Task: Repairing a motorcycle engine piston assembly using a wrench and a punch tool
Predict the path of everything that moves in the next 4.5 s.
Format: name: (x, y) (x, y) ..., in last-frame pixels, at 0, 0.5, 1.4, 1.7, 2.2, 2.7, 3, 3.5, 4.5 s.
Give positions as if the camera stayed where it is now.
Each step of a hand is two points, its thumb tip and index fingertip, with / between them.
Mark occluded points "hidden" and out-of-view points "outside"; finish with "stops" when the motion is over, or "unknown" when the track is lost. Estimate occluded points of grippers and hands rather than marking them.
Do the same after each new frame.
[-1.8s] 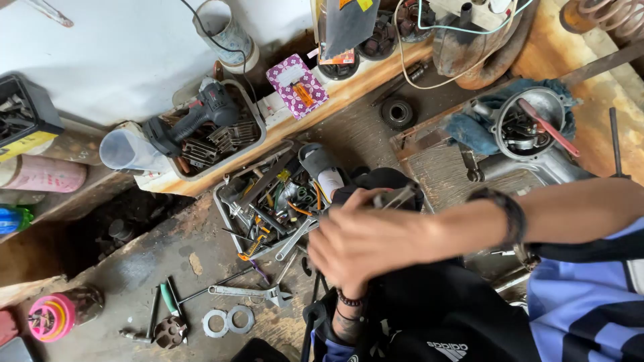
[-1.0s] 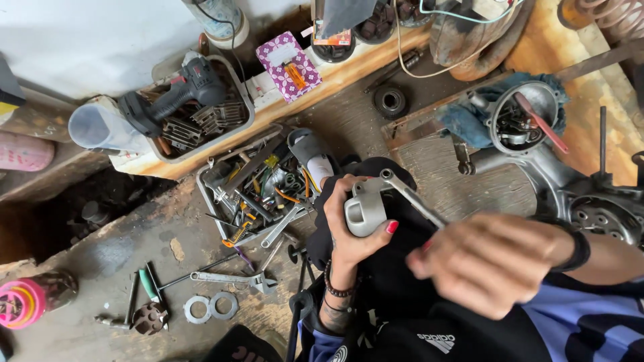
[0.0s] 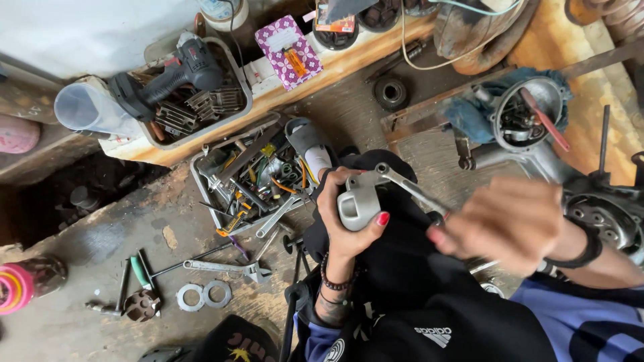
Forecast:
grey metal engine housing: (359, 202) (384, 223) (362, 192) (380, 220) (346, 198) (374, 228) (361, 216) (349, 199) (333, 198)
steel combination wrench: (415, 191) (400, 185) (372, 191) (409, 192) (403, 182) (405, 165) (405, 156) (387, 193) (381, 151)
left hand: (385, 213)/(361, 180) (412, 240)/(391, 198) (369, 226)/(347, 202) (405, 238)/(385, 194) (371, 210)/(345, 175) (395, 236)/(375, 196) (385, 233)/(360, 192) (376, 210)/(348, 183) (360, 207)/(327, 179)
right hand: (434, 237)/(455, 225) (306, 149)/(314, 139) (299, 215)/(309, 220) (329, 157)/(321, 138) (410, 211)/(426, 197) (316, 177)/(289, 162) (392, 98)/(424, 120) (375, 274)/(362, 256) (403, 132)/(416, 146)

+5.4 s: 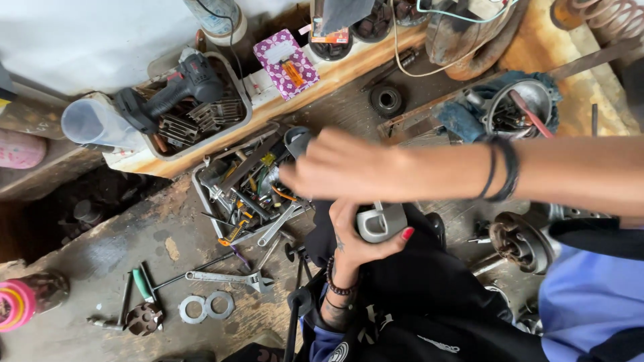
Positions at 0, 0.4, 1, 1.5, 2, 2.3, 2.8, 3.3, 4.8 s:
grey metal engine housing: (381, 222) (342, 208) (381, 182) (342, 216) (330, 203) (327, 205) (357, 205) (352, 219) (347, 195)
steel combination wrench: (380, 211) (384, 160) (396, 181) (376, 159) (361, 187) (355, 208) (364, 201) (367, 158) (360, 191)
left hand: (405, 228)/(378, 203) (364, 215)/(340, 191) (392, 216)/(367, 192) (374, 230)/(338, 193) (352, 209)/(321, 185) (348, 211)/(323, 186) (388, 216)/(350, 189) (386, 233)/(350, 197) (363, 211)/(358, 176)
right hand: (317, 169)/(307, 170) (394, 128)/(396, 127) (308, 218)/(301, 208) (341, 110)/(343, 116) (374, 283)/(364, 256) (339, 316)/(340, 293) (297, 275)/(316, 277) (333, 106)/(329, 110) (338, 302)/(351, 267)

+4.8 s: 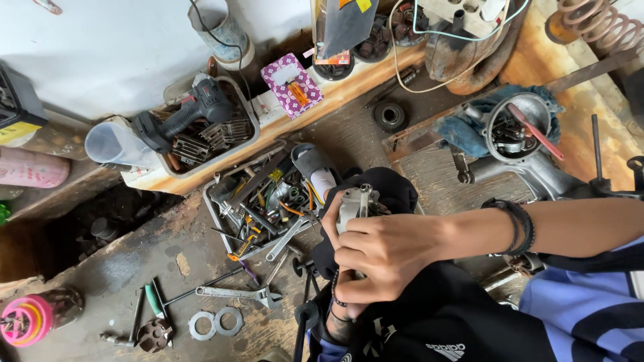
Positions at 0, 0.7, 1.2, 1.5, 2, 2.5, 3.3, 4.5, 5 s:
grey metal engine housing: (352, 209) (349, 208) (356, 228) (350, 236) (368, 221) (371, 209) (375, 215) (390, 227) (355, 228)
steel combination wrench: (363, 205) (364, 198) (375, 206) (364, 214) (382, 193) (372, 183) (384, 192) (399, 205) (370, 206)
left hand: (368, 225)/(362, 191) (386, 239)/(362, 190) (351, 262)/(343, 207) (351, 246)/(349, 199) (392, 237)/(360, 192) (395, 219)/(372, 196) (397, 231)/(373, 206) (410, 237)/(387, 216) (374, 237)/(359, 211)
right hand: (343, 313)/(356, 279) (358, 296)/(361, 267) (399, 301)/(398, 277) (411, 302)/(407, 282) (401, 204)/(388, 181) (384, 183)/(377, 174) (389, 194)/(393, 203) (379, 218)/(391, 218) (385, 209)/(395, 199)

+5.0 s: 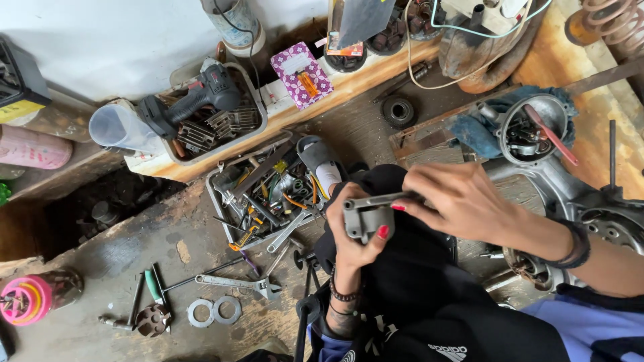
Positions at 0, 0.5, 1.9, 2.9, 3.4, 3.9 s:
grey metal engine housing: (368, 221) (380, 233) (378, 227) (385, 207) (347, 192) (365, 212)
steel combination wrench: (384, 200) (412, 216) (448, 175) (423, 154) (420, 158) (443, 177)
left hand: (388, 232)/(373, 205) (399, 238)/(393, 222) (389, 230)/(389, 219) (402, 209)/(386, 204) (334, 194)/(337, 164) (386, 245)/(380, 182)
right hand: (400, 204)/(410, 195) (405, 225)/(419, 219) (422, 182)/(431, 171) (442, 162)/(426, 148) (428, 162)/(422, 158) (435, 186)/(430, 175)

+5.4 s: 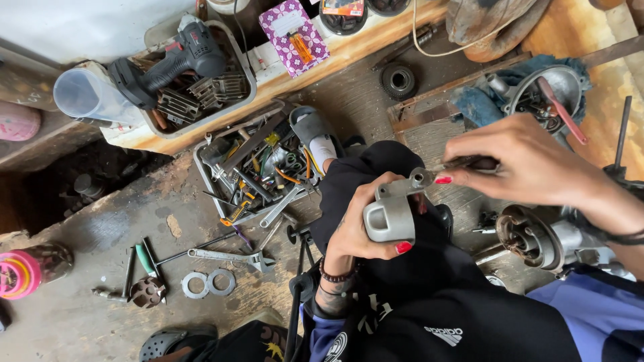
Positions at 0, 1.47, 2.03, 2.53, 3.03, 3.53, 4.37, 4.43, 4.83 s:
grey metal engine housing: (389, 213) (338, 199) (363, 201) (394, 212) (391, 210) (387, 204) (389, 208) stops
steel combination wrench: (458, 167) hidden hidden (492, 107) (461, 119) (442, 136) (435, 153) (435, 157) (428, 176)
small metal bolt: hidden hidden hidden (439, 134) (422, 139) (413, 153) (405, 171) (403, 176) (394, 187)
left hand: (408, 248)/(411, 200) (314, 219)/(348, 181) (369, 231)/(385, 181) (419, 237)/(411, 196) (417, 238)/(402, 195) (412, 235)/(400, 191) stops

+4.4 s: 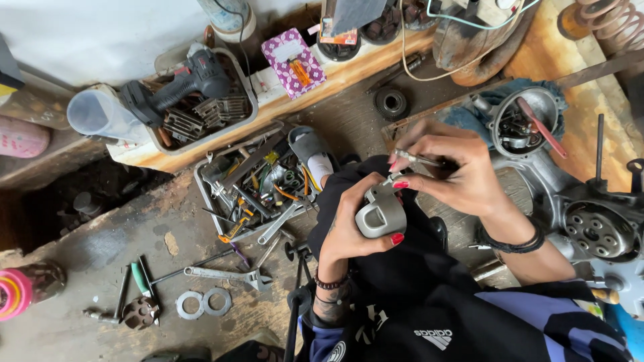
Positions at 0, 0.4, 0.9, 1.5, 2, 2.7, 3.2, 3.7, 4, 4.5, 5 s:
steel combination wrench: (421, 160) (415, 177) (410, 181) (400, 178) (415, 177) (412, 176) (420, 173) (448, 173) (443, 197) (437, 203) (428, 202)
small metal bolt: (392, 178) (384, 188) (380, 191) (382, 193) (384, 194) (386, 191) stops
right hand: (389, 180)/(395, 168) (390, 187)/(392, 181) (387, 185)/(384, 186) (381, 199)/(395, 184) (387, 193)/(398, 193) (387, 192)/(390, 183) (393, 188)/(389, 171) (439, 178)/(434, 165) (434, 199)/(429, 183) (422, 202)/(421, 193) (416, 200)/(415, 193)

